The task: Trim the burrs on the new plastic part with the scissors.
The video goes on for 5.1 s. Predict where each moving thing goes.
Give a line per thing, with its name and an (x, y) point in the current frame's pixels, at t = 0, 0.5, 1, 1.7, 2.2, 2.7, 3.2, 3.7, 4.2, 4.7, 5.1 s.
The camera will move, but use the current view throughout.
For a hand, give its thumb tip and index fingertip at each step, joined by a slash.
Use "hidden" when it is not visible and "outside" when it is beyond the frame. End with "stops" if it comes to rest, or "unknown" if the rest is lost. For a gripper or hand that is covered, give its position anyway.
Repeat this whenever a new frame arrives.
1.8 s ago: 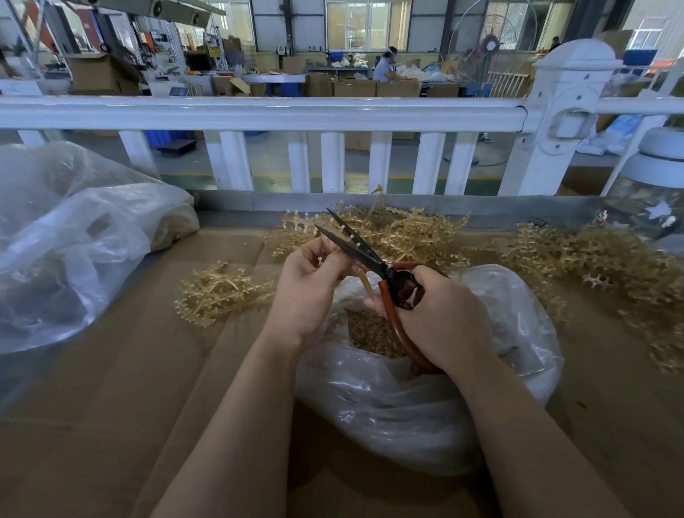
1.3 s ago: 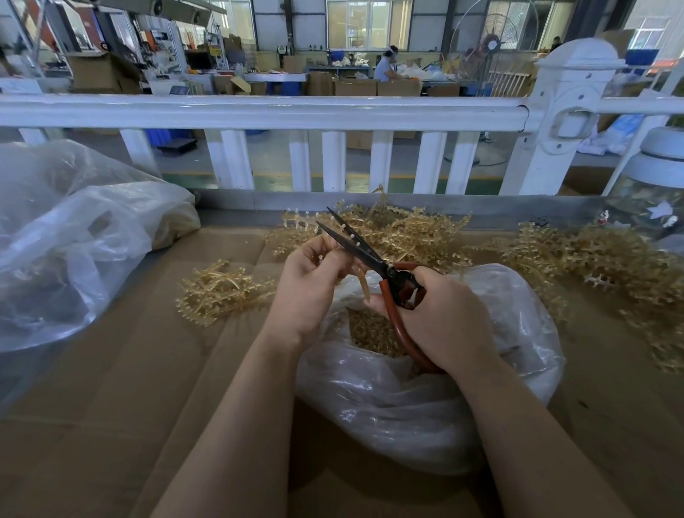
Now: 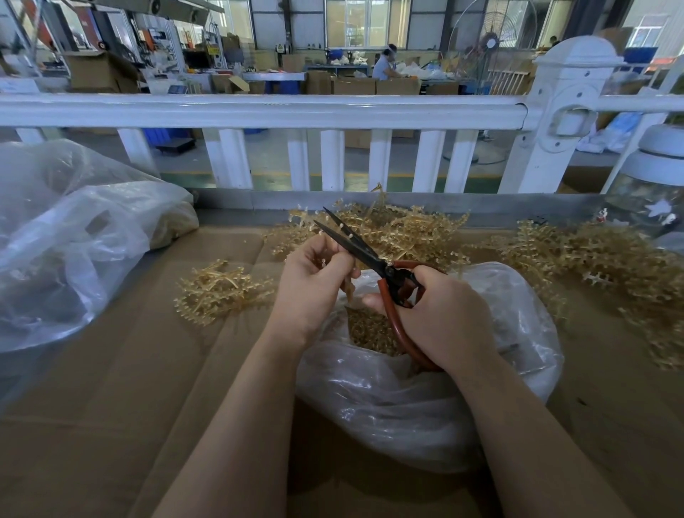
red-handled scissors: (390, 273) (391, 273) (391, 272) (399, 264) (404, 259) (407, 255) (397, 266) (394, 271) stops
gold plastic branch sprig: (348, 262) (348, 262) (349, 260) (344, 252) (363, 266) (372, 270) (347, 269) (345, 275) (343, 271) (350, 276) (345, 274)
left hand: (347, 257)/(348, 264) (350, 257)/(353, 263) (351, 261)/(353, 265) (361, 270)/(364, 277) (380, 290)/(379, 294) (368, 265)/(370, 270) (346, 248)/(350, 256) (346, 252)/(357, 250) (343, 252)/(351, 254) (353, 260)/(358, 267) (340, 241)/(350, 250)
right hand: (364, 297)/(404, 302) (367, 290)/(396, 286) (371, 286)/(401, 293) (374, 277)/(398, 297) (383, 276)/(389, 286) (384, 272)/(388, 281) (367, 289)/(402, 275) (366, 291)/(403, 278) (366, 292)/(405, 289) (367, 290)/(403, 283) (370, 288)/(404, 288)

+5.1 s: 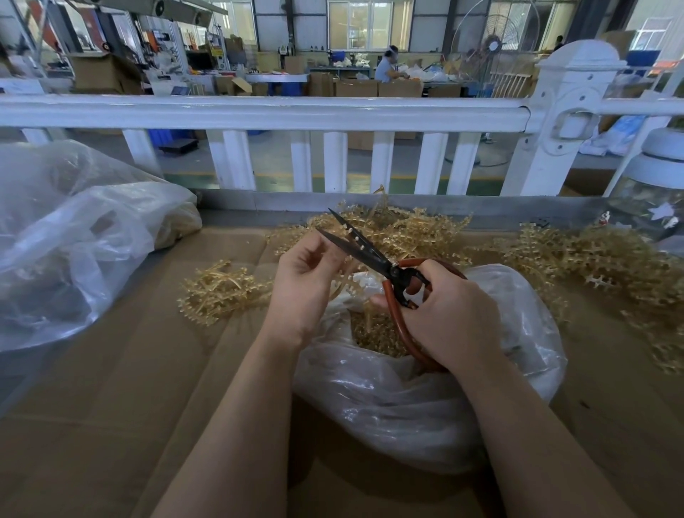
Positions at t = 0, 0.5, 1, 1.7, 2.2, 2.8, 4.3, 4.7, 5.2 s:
red-handled scissors: (394, 274) (396, 271) (394, 277) (399, 274) (396, 276) (393, 277) (413, 256) (425, 248) (447, 240)
gold plastic branch sprig: (348, 276) (352, 277) (353, 278) (349, 279) (353, 283) (353, 283) (367, 281) (379, 279) (329, 218)
left hand: (344, 243)/(353, 251) (353, 249)/(364, 253) (350, 256)/(355, 244) (335, 251)/(341, 261) (351, 263)/(362, 256) (349, 265)/(360, 268) (359, 262)/(360, 254) (373, 273)/(374, 272) (311, 226)/(321, 230)
right hand: (373, 289)/(407, 290) (374, 290)/(402, 283) (369, 294)/(398, 281) (377, 288)/(407, 279) (371, 294)/(404, 284) (370, 295)/(397, 280) (390, 276)/(396, 289) (396, 262)/(405, 276) (417, 250)/(421, 267)

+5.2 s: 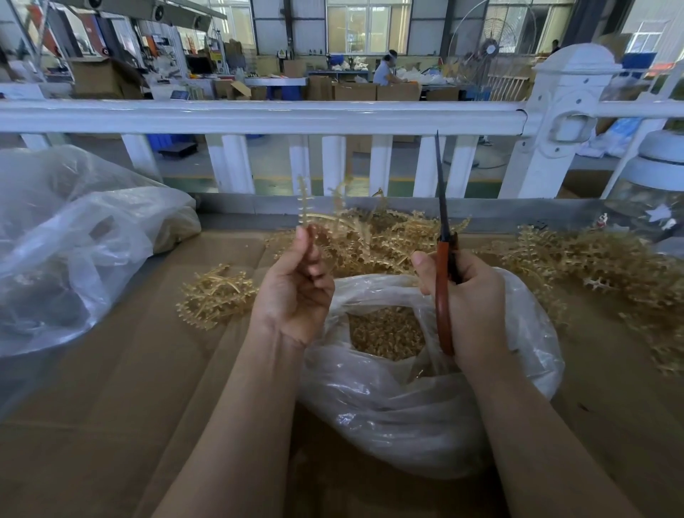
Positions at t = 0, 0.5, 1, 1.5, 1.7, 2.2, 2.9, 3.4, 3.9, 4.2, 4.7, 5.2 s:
red-handled scissors: (445, 244) (394, 271) (391, 275) (392, 278) (391, 278) (389, 279) (392, 279) (390, 280) (392, 278) (391, 278) (393, 278) (400, 263)
gold plastic branch sprig: (327, 222) (331, 227) (308, 245) (323, 236) (321, 236) (326, 234) (345, 227) (342, 226) (349, 228) (348, 228) (342, 234) (375, 264)
left hand: (309, 230)/(319, 234) (324, 238)/(326, 249) (345, 254)/(342, 251) (352, 263)/(362, 256) (352, 262)/(359, 253) (347, 260)/(354, 256) (348, 267)/(353, 263) (349, 267)/(351, 264) (351, 269)/(358, 270) (352, 269)/(361, 266) (359, 271)/(360, 266) (384, 287)/(386, 277)
right hand: (415, 253)/(419, 271) (370, 287)/(392, 296) (366, 294)/(395, 281) (367, 295)/(398, 287) (365, 296)/(395, 287) (365, 298)/(392, 291) (366, 297)/(399, 290) (365, 298)/(393, 290) (365, 298)/(402, 295) (364, 298)/(397, 291) (369, 290)/(405, 301) (376, 278)/(385, 292)

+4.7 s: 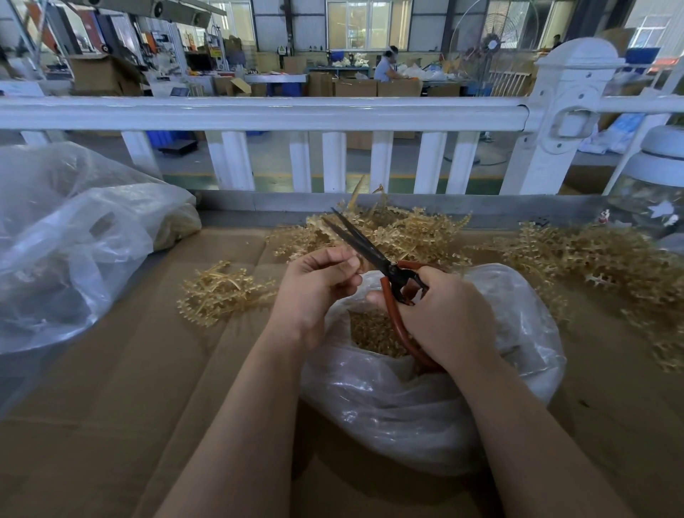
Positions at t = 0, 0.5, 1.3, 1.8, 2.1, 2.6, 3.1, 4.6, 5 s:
red-handled scissors: (393, 274) (400, 259) (397, 263) (388, 274) (385, 274) (383, 273) (383, 274) (403, 254) (399, 256)
gold plastic branch sprig: (342, 231) (376, 260) (363, 245) (362, 230) (360, 231) (350, 224) (350, 224) (379, 259) (370, 250)
left hand: (359, 267)/(361, 263) (384, 284)/(387, 273) (360, 258)/(359, 264) (344, 256)/(349, 266) (342, 253)/(348, 261) (342, 250)/(347, 256) (343, 250)/(348, 254) (374, 273)/(376, 273) (367, 263)/(366, 266)
right hand: (370, 287)/(405, 298) (377, 274)/(385, 289) (386, 287)/(412, 279) (370, 296)/(407, 292) (365, 299)/(406, 298) (364, 300)/(410, 305) (362, 302)/(405, 307) (382, 271)/(388, 291) (384, 270)/(394, 288)

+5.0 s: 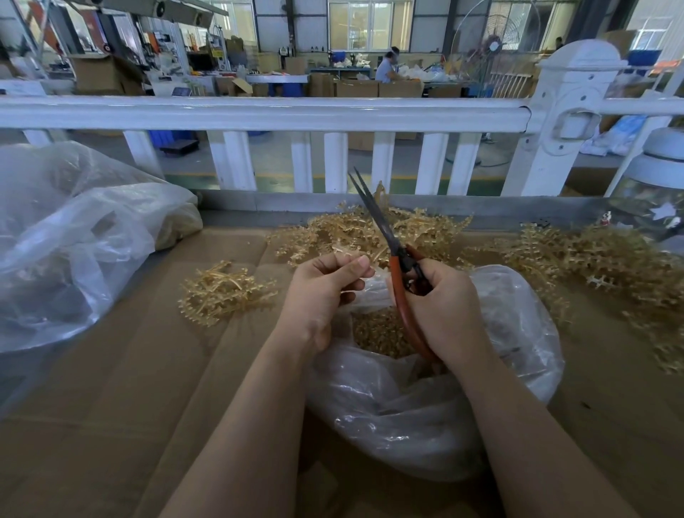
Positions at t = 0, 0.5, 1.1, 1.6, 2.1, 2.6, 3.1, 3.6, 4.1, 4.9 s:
red-handled scissors: (401, 256) (392, 272) (391, 273) (391, 272) (392, 272) (393, 273) (391, 276) (388, 277) (388, 275) (420, 246)
gold plastic branch sprig: (372, 250) (364, 249) (369, 244) (368, 246) (366, 245) (364, 245) (358, 252) stops
left hand: (370, 263)/(369, 266) (345, 249)/(353, 257) (352, 252)/(357, 262) (346, 255)/(348, 260) (349, 258)/(356, 260) (339, 248)/(342, 247) (338, 252)/(339, 254) (337, 250)/(347, 249) (340, 246)/(349, 250) (318, 239)/(324, 239)
right hand: (386, 270)/(396, 288) (367, 292)/(399, 284) (366, 291)/(410, 295) (365, 294)/(409, 296) (365, 292)/(406, 291) (368, 292)/(412, 299) (367, 297)/(401, 293) (363, 298)/(400, 296) (364, 303)/(407, 307) (390, 266)/(410, 277)

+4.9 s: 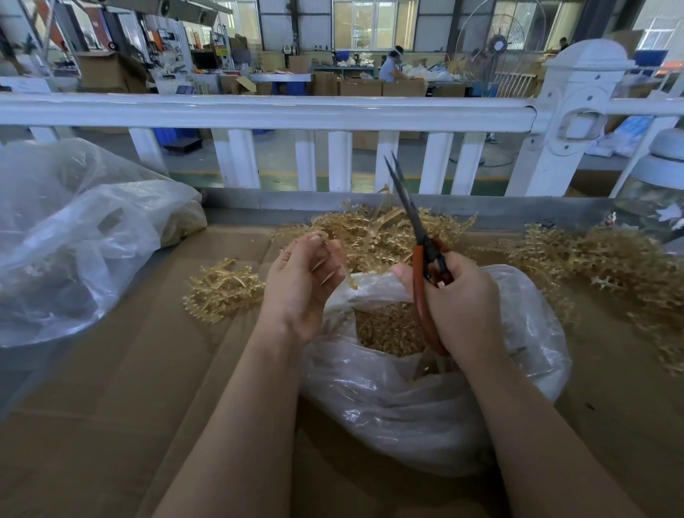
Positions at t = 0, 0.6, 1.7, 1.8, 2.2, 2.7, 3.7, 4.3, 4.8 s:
red-handled scissors: (424, 245) (429, 242) (420, 247) (429, 242) (437, 239) (446, 237) (421, 238) stops
gold plastic branch sprig: (361, 248) (361, 255) (383, 266) (387, 267) (388, 274) (395, 276) (380, 268) (380, 265) (381, 262)
left hand: (322, 238)/(328, 237) (337, 254)/(347, 251) (378, 282)/(363, 251) (374, 281)/(367, 255) (388, 272)/(384, 261) (385, 307)/(388, 273) (374, 264)/(378, 267) (382, 258)/(380, 270) (385, 261)/(390, 276)
right hand: (394, 265)/(414, 276) (397, 269)/(410, 270) (385, 276)/(401, 276) (391, 273)/(408, 278) (394, 267)/(408, 267) (402, 266)/(414, 267) (377, 287)/(400, 280) (384, 282)/(401, 277) (384, 278)/(402, 275)

